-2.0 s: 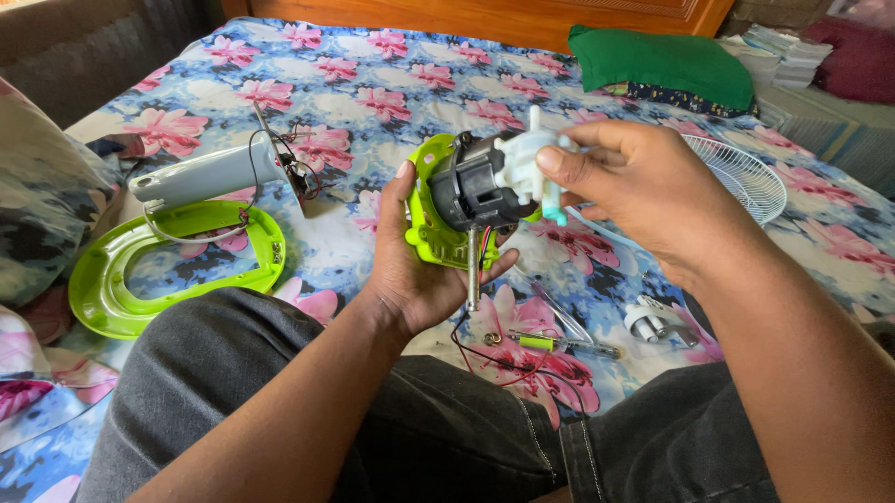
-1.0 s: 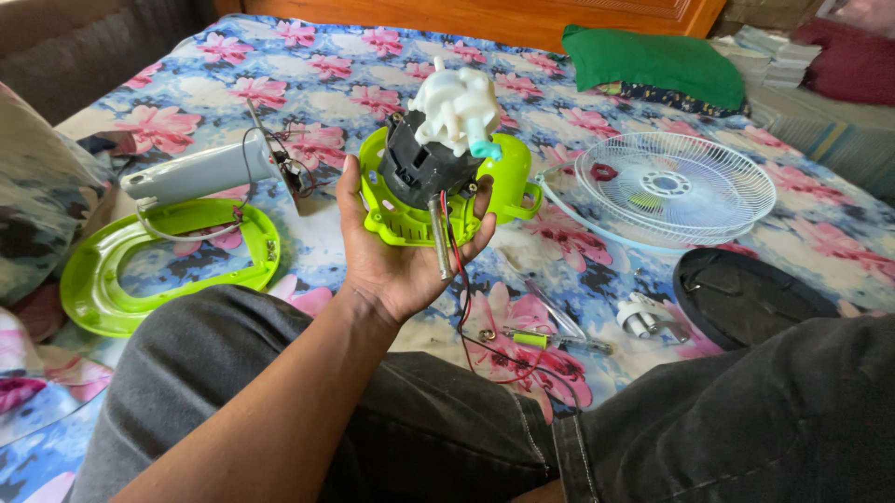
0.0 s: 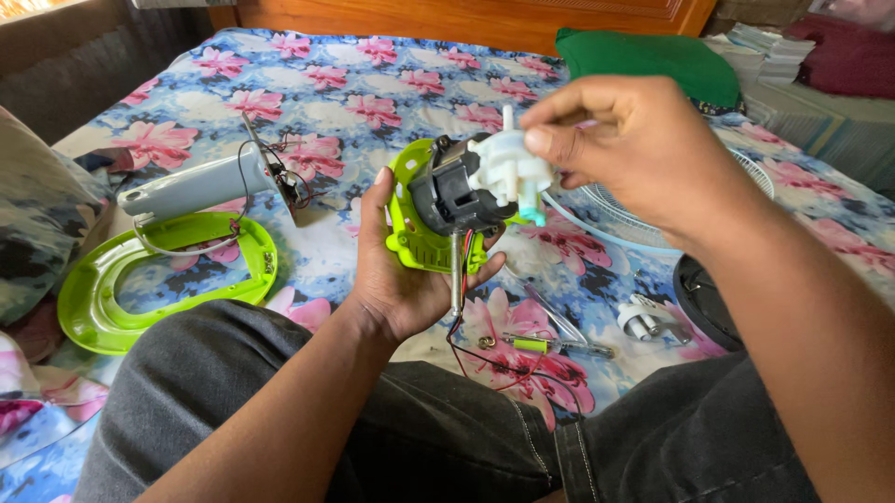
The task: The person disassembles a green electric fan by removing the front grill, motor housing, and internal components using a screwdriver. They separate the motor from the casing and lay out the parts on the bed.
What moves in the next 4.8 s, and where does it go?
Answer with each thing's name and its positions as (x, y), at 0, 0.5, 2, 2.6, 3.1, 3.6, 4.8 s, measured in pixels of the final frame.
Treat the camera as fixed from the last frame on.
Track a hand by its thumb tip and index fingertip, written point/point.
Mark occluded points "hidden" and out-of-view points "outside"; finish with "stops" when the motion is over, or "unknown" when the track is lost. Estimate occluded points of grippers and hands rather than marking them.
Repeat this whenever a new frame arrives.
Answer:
fan motor with green plate and white gearbox: (463, 189) (469, 199) (478, 237) (494, 234) (483, 236) (315, 125) (227, 114)
left hand: (377, 169)/(466, 167) (389, 176)/(486, 185) (441, 182)/(478, 216) (451, 190)/(503, 210) (457, 191)/(481, 208) (196, 136)/(328, 123) (96, 158)/(249, 111)
right hand: (531, 143)/(523, 127) (543, 147)/(532, 158) (493, 224)/(508, 186) (511, 201)/(522, 165) (504, 204)/(512, 170) (554, 259)/(546, 254) (522, 305)/(516, 305)

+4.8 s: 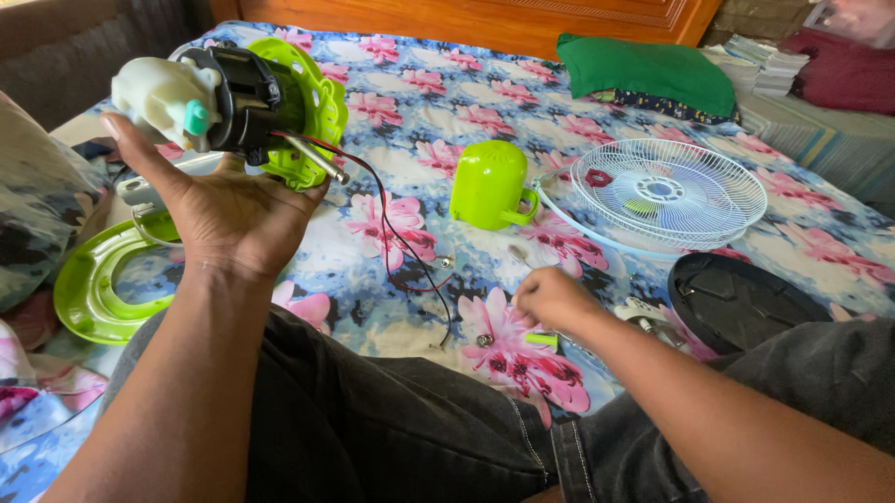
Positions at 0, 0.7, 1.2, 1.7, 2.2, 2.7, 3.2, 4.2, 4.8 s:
fan motor with green plate and white gearbox: (240, 105) (242, 105) (256, 107) (267, 110) (283, 113) (288, 114) (288, 115) (280, 114) (144, 105)
left hand: (114, 142)/(259, 102) (119, 144)/(263, 101) (126, 135)/(272, 100) (139, 132)/(286, 97) (156, 133)/(293, 99) (163, 133)/(297, 106) (161, 133)/(296, 109) (158, 134)/(284, 112) outside/(160, 75)
right hand: (520, 304)/(515, 304) (583, 279)/(583, 283) (553, 341)/(564, 339) (545, 323)/(545, 328) (537, 336)/(529, 335) (526, 349)/(519, 345) (553, 313)/(566, 316) (533, 319)/(544, 330) (531, 321)/(546, 330)

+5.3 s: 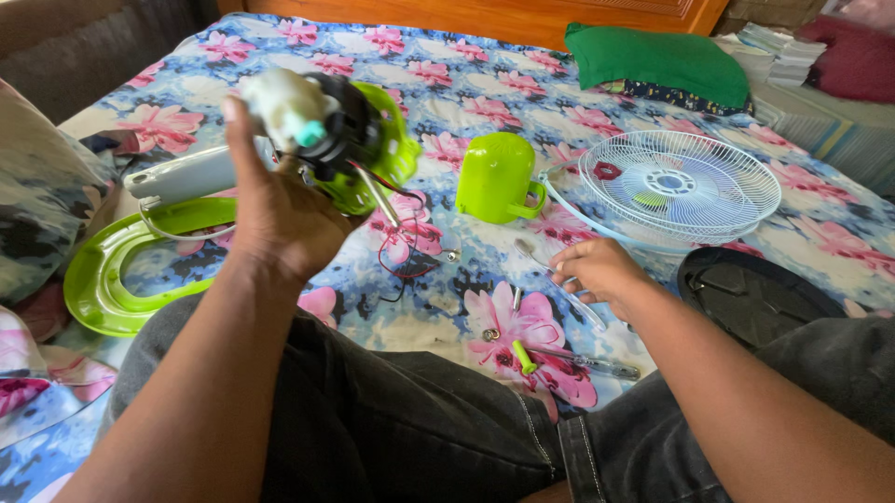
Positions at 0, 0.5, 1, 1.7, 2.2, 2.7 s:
fan motor with green plate and white gearbox: (329, 131) (446, 188) (470, 205) (488, 196) (489, 201) (494, 210)
left hand: (221, 101)/(321, 120) (376, 147)/(445, 167) (456, 178)/(419, 181) (519, 206)/(422, 155) (524, 221)/(425, 156) (523, 215)/(443, 172)
right hand: (561, 270)/(554, 268) (552, 249)/(549, 248) (571, 180)/(562, 177) (538, 175)/(526, 174) (539, 183)/(530, 181) (536, 185)/(531, 192)

